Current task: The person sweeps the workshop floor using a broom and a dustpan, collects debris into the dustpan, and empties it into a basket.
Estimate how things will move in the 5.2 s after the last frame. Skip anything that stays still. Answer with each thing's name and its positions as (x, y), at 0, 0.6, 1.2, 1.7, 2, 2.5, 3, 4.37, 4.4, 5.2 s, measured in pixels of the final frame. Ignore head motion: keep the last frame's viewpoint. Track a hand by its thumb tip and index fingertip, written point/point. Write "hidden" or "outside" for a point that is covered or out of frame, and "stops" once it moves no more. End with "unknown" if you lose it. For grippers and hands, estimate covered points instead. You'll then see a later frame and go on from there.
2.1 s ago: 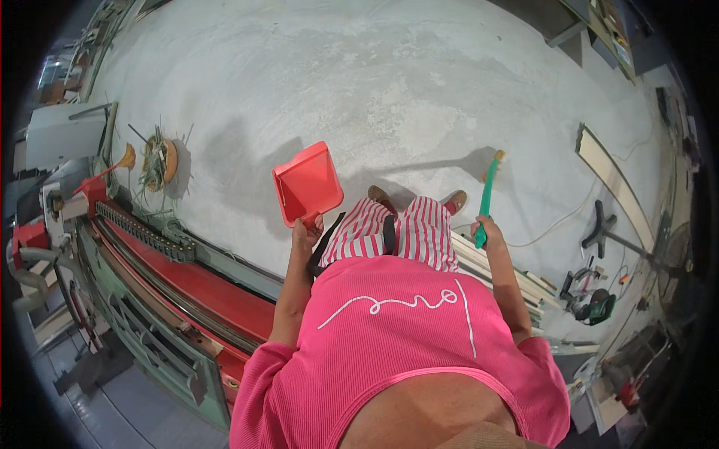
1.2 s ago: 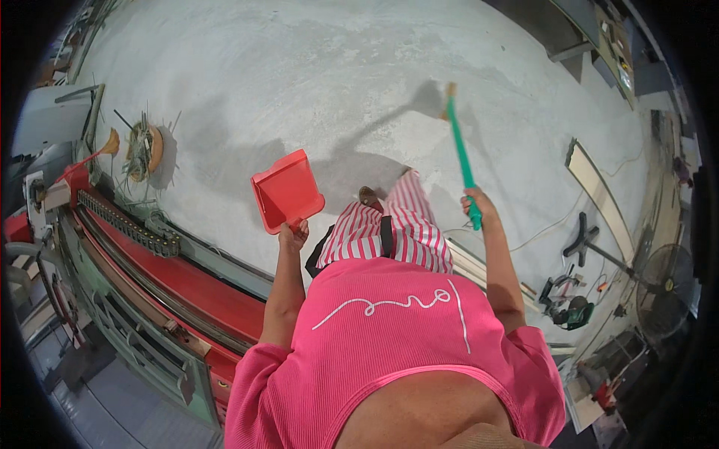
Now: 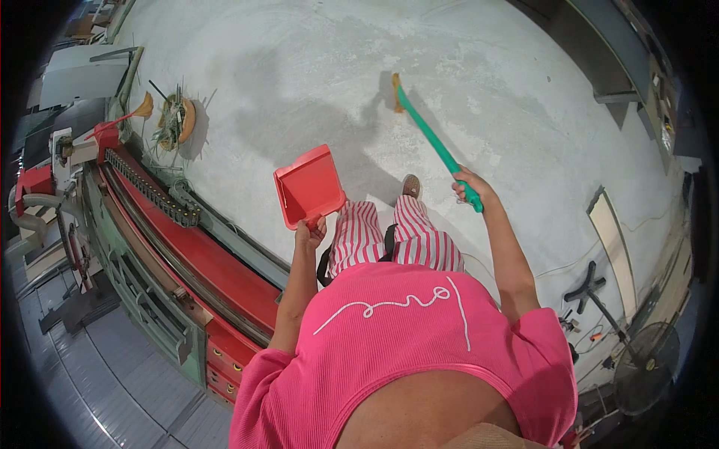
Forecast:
red plastic dustpan: (309, 187) (286, 194) (264, 227) (246, 203) (243, 217) (243, 220) (247, 215) (248, 212) (248, 213) (242, 222)
green-handled broom: (433, 139) (449, 110) (348, 161) (391, 181) (323, 163) (350, 187) (329, 191) (292, 199) (293, 201) (260, 192)
left hand: (307, 218)/(320, 214) (285, 227)/(295, 222) (265, 251)/(273, 246) (248, 233)/(255, 229) (244, 244)/(251, 240) (244, 245)/(252, 242) (247, 241)/(254, 238) (246, 239)/(255, 236) (247, 240)/(255, 237) (245, 249)/(252, 244)
right hand: (455, 176)/(455, 172) (441, 128)/(443, 133) (372, 206)/(375, 194) (383, 202)/(387, 202) (324, 192)/(330, 187) (350, 230)/(356, 221) (329, 218)/(334, 215) (303, 228)/(307, 231) (304, 231)/(308, 234) (272, 207)/(276, 213)

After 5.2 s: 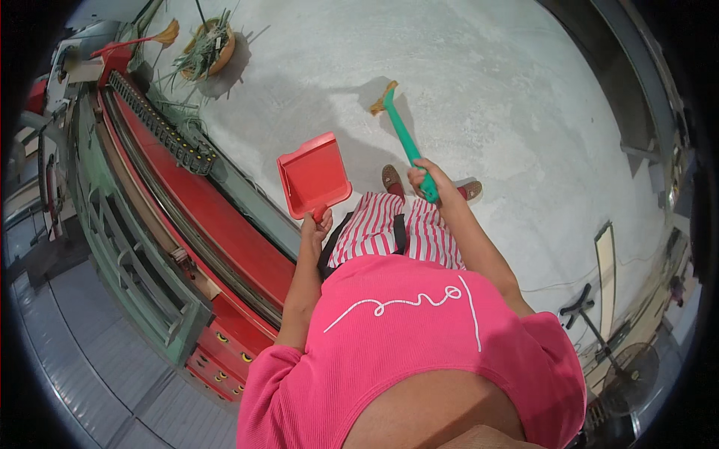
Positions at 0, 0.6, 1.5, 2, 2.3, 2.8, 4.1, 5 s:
red plastic dustpan: (313, 176) (307, 186) (317, 158) (319, 132) (310, 128) (264, 127) (240, 128) (257, 117)
green-handled broom: (406, 139) (467, 139) (467, 102) (440, 71) (413, 83) (338, 47) (332, 136) (361, 153)
left hand: (312, 212)/(321, 207) (309, 216)/(317, 212) (314, 193)/(325, 190) (316, 166)/(328, 164) (309, 163)/(320, 160) (260, 158)/(270, 156) (233, 157)/(243, 156) (241, 146)/(251, 146)
right hand: (420, 163)/(423, 171) (457, 158)/(459, 160) (466, 139)/(468, 133) (449, 104)/(453, 94) (449, 120)/(443, 107) (351, 68)/(351, 76) (352, 165)/(353, 157) (389, 189)/(391, 179)

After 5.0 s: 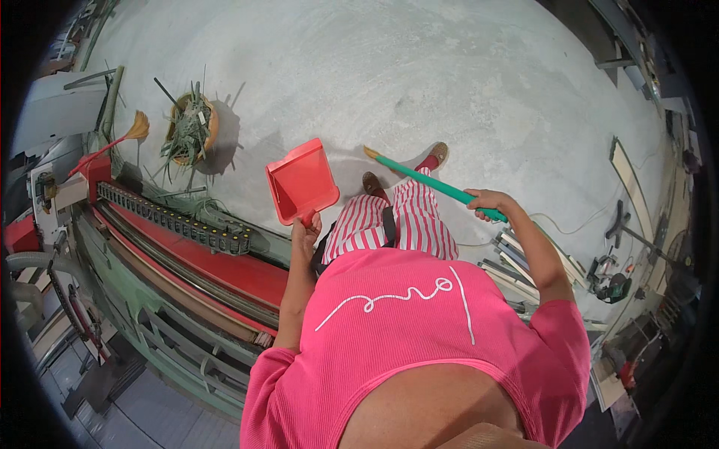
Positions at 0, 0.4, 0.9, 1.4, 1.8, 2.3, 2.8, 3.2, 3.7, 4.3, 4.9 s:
red plastic dustpan: (302, 182) (297, 192) (301, 194) (301, 181) (302, 184) (297, 193) (300, 192) (295, 222) (294, 239) (291, 213) (320, 166)
green-handled broom: (431, 183) (447, 148) (459, 156) (430, 153) (455, 130) (431, 122) (430, 113) (413, 113) (347, 168) (390, 147) (454, 143)
left hand: (299, 217)/(310, 213) (301, 223)/(309, 219) (304, 225)/(312, 221) (300, 214)/(311, 211) (298, 217)/(310, 215) (300, 226)/(309, 222) (300, 228)/(313, 224) (305, 256)/(314, 248) (305, 266)/(312, 261) (295, 245)/(303, 240) (312, 192)/(321, 195)
right hand: (472, 207)/(465, 195) (486, 174)/(479, 164) (483, 208)/(484, 192) (439, 189)/(439, 181) (460, 170)/(465, 156) (449, 155)/(449, 139) (457, 152)/(454, 132) (438, 140)/(434, 125) (390, 191)/(382, 177) (415, 164)/(418, 172) (474, 209)/(480, 189)

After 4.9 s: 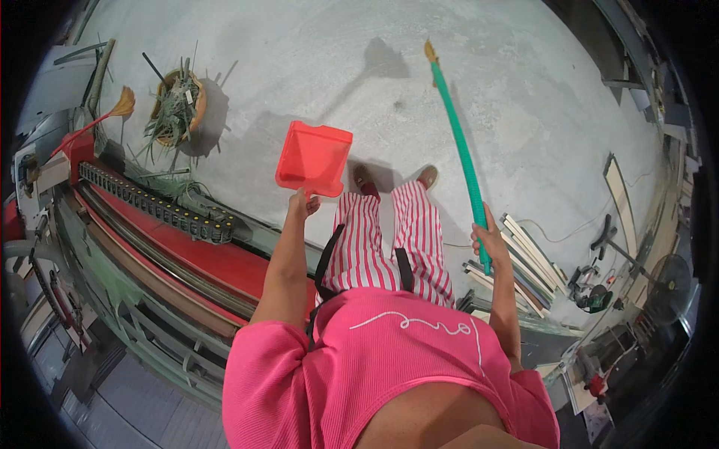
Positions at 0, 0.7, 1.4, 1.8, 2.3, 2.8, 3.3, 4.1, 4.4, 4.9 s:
red plastic dustpan: (313, 159) (377, 136) (370, 143) (367, 145) (365, 147) (331, 135) (255, 141) (111, 133) (102, 129) (104, 120)
green-handled broom: (464, 154) (456, 155) (420, 166) (450, 133) (406, 185) (467, 127) (314, 92) (114, 83) (102, 92) (105, 90)
left hand: (303, 187)/(312, 190) (372, 153)/(374, 156) (369, 159)/(369, 163) (362, 168)/(364, 172) (362, 170)/(366, 175) (334, 162)/(342, 163) (269, 165)/(274, 159) (119, 141)/(120, 146) (111, 137)/(110, 141) (112, 133)/(111, 135)
right hand: (477, 227)/(484, 205) (462, 201)/(467, 194) (464, 202)/(465, 189) (475, 176)/(479, 164) (455, 226)/(455, 214) (496, 198)/(496, 194) (384, 145)/(390, 136) (143, 79)/(149, 63) (124, 94)/(125, 76) (122, 115)/(130, 94)

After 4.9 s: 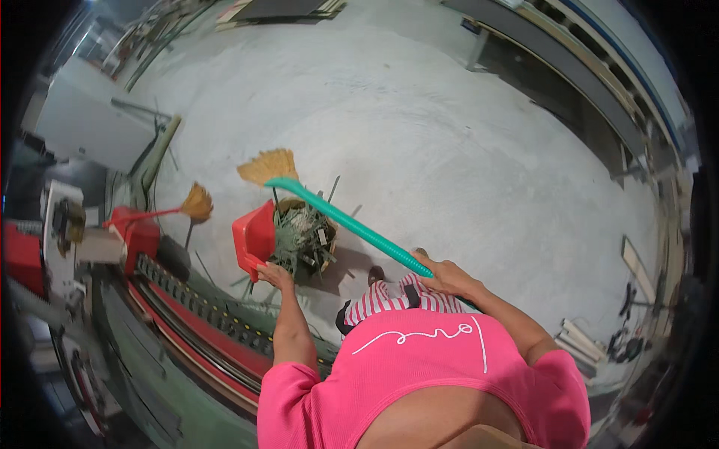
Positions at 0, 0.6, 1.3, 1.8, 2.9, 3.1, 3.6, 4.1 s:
red plastic dustpan: (255, 238) (359, 167) (501, 240) (523, 238) (552, 226) (554, 224) (549, 221) (539, 214)
green-handled broom: (351, 223) (465, 251) (531, 242) (519, 250) (552, 236) (554, 234) (550, 233) (541, 236)
left hand: (271, 261)/(264, 262) (341, 194)/(346, 198) (500, 239)/(502, 245) (525, 259)/(526, 265) (565, 240)/(565, 244) (567, 233)/(567, 237) (567, 228)/(567, 230) (546, 222)/(547, 224)
right hand: (427, 279)/(421, 255) (458, 315)/(463, 304) (517, 298)/(524, 284) unknown

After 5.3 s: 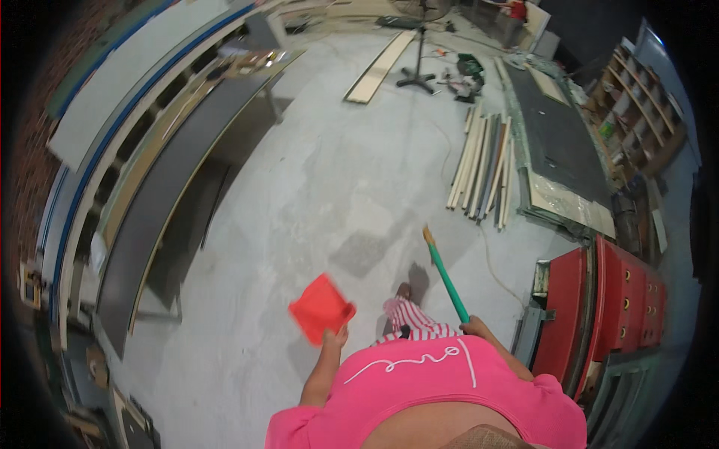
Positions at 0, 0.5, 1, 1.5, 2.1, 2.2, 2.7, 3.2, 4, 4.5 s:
red plastic dustpan: (321, 310) (319, 286) (307, 189) (298, 153) (302, 127) (305, 118) (292, 100) (283, 95) (299, 73) (305, 70)
green-handled broom: (447, 283) (448, 249) (415, 183) (399, 147) (378, 94) (371, 82) (331, 58) (300, 70) (319, 52) (327, 50)
left hand: (339, 318)/(345, 313) (324, 289)/(327, 282) (316, 201)/(319, 202) (303, 163)/(308, 165) (304, 131)/(309, 133) (304, 123)/(308, 125) (296, 104)/(300, 104) (285, 98)/(291, 98) (299, 73)/(303, 76) (307, 69)/(310, 73)
right hand: (462, 327)/(467, 328) (479, 266)/(485, 269) (455, 193)/(462, 195) (420, 156)/(427, 158) (391, 99)/(397, 102) (383, 87)/(389, 90) (345, 55)/(347, 58) (312, 68)/(313, 71) (331, 48)/(330, 53) (334, 50)/(336, 51)

